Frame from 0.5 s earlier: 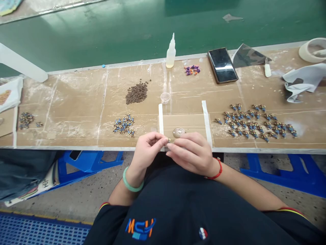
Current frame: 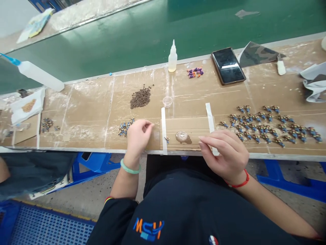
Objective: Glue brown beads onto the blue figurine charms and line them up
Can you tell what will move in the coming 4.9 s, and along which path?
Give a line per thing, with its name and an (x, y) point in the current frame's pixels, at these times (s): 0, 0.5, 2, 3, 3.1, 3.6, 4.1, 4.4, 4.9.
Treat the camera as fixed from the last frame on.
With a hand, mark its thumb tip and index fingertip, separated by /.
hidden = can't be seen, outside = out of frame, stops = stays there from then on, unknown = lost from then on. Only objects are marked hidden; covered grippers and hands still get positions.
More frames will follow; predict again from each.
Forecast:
left hand: (152, 125)/(152, 127) (141, 107)/(142, 107) (161, 114)/(162, 114) (160, 113)/(160, 113) (161, 113)/(161, 114) (152, 111)/(154, 114) (157, 113)/(158, 114) (159, 112)/(158, 115) (186, 136)/(172, 137)
right hand: (200, 140)/(197, 142) (209, 141)/(207, 142) (209, 140)/(207, 142) (209, 142)/(208, 144) (211, 142)/(209, 144) (213, 142)/(210, 144) (212, 141)/(208, 143) (214, 142)/(210, 144) (201, 144)/(199, 144)

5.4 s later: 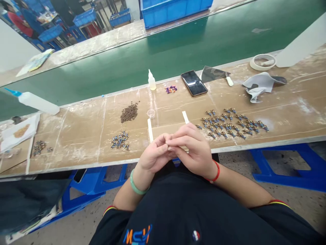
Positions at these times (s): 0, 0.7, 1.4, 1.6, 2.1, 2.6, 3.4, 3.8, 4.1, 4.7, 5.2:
left hand: (171, 146)/(167, 147) (169, 139)/(169, 143) (169, 142)/(168, 143) (172, 144)/(168, 146) (162, 143)/(164, 144) (162, 144)/(162, 145) (153, 141)/(154, 142) (155, 137)/(155, 137) (157, 138)/(156, 139) (153, 139)/(155, 138) (151, 136)/(153, 135)
right hand: (171, 144)/(168, 147) (173, 140)/(170, 140) (167, 139)/(168, 127) (166, 142)/(168, 127) (166, 136)/(166, 130) (165, 138)/(165, 134) (160, 136)/(158, 136) (157, 135)/(155, 137) (159, 136)/(159, 141) (154, 140)/(156, 144) (153, 137)/(154, 139)

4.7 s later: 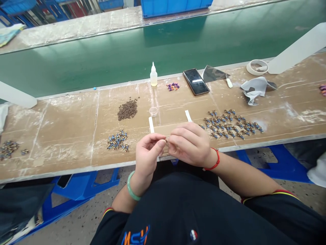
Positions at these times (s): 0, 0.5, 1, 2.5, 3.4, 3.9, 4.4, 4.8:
small brown bead: (166, 140) (163, 136) (158, 134) hidden hidden hidden hidden hidden
left hand: (166, 141)/(165, 139) (164, 138)/(164, 137) (156, 136)/(158, 135) (155, 180)/(160, 169) (153, 137)/(155, 144) unknown
right hand: (168, 142)/(169, 147) (165, 138)/(165, 141) (161, 139)/(159, 142) (157, 160)/(153, 145) (152, 134)/(152, 136) unknown

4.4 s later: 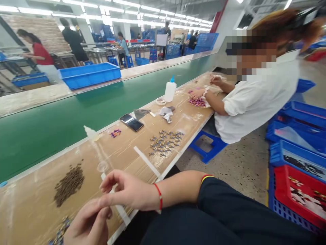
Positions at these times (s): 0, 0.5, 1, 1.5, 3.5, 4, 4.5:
left hand: (104, 209)/(98, 208) (99, 211)/(103, 211) (100, 203)/(104, 202) (103, 201)/(105, 198) outside outside outside
right hand: (92, 220)/(101, 189) (90, 205)/(101, 193) (94, 199)/(101, 202) (94, 199)/(100, 190) unknown

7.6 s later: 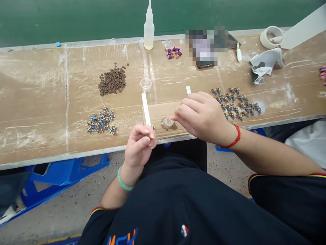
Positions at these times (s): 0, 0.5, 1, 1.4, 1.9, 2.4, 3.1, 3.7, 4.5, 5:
small brown bead: (148, 135) (152, 134) (159, 134) (160, 133) (159, 135) (161, 133) stops
thin wooden toothpick: (170, 120) (170, 119) (170, 132) (168, 132) (178, 120) (172, 119) (173, 131) (177, 129) (172, 118) (175, 130)
left hand: (152, 139)/(147, 135) (156, 138)/(152, 134) (163, 137)/(156, 135) (164, 137)/(158, 138) (164, 138)/(158, 136) (166, 136)/(161, 134) stops
right hand: (172, 114)/(182, 118) (173, 116)/(184, 120) (176, 126)/(189, 137) (176, 129)/(185, 136) (180, 118)/(192, 122) (175, 115)/(184, 118) (179, 125)/(185, 134) (186, 124)/(193, 132) (176, 114)/(185, 120) (182, 125)/(193, 133)

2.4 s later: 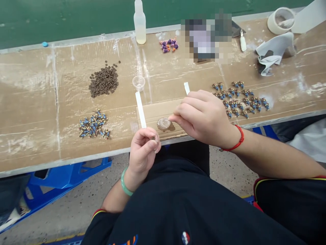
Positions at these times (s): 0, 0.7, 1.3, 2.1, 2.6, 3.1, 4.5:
small brown bead: (153, 138) (157, 138) (157, 138) (154, 138) (155, 138) (155, 139) (114, 152)
thin wooden toothpick: (167, 121) (164, 138) (169, 135) (167, 120) (167, 136) (162, 138) hidden
left hand: (159, 141)/(154, 139) (161, 142)/(154, 141) (161, 143)/(156, 140) (159, 141)/(154, 139) (160, 142)/(153, 140) (160, 143)/(154, 140) (116, 157)/(115, 153)
right hand: (169, 116)/(180, 119) (170, 132)/(179, 139) (178, 130)/(188, 137) (170, 115)/(181, 121) (175, 130)/(189, 139) (169, 133)/(179, 141) (148, 131)/(153, 132)

